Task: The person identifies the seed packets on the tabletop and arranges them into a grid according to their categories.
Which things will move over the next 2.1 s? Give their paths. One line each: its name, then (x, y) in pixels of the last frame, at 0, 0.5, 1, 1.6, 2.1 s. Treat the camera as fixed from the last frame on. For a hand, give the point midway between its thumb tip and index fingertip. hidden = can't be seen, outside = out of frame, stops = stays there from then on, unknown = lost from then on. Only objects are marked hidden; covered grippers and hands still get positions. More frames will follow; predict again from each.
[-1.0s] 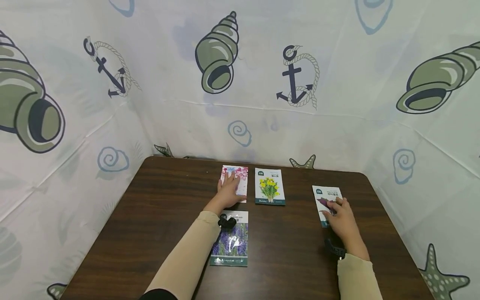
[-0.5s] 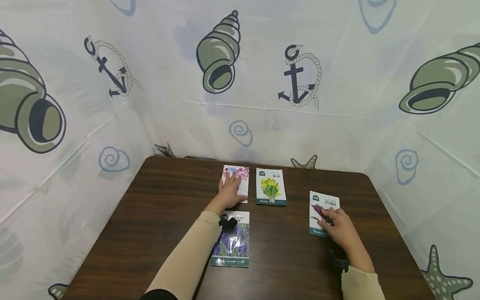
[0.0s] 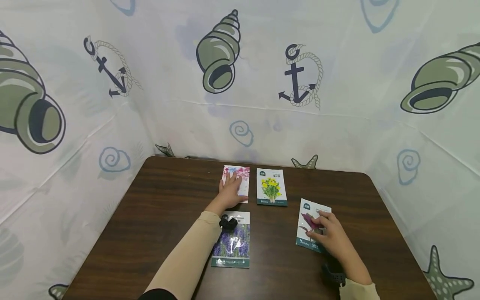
seed packet with purple vegetable picture: (313, 225) (291, 241) (279, 248) (270, 250) (269, 251)
right hand: (303, 229) (281, 242) (270, 249) (262, 252) (261, 251)

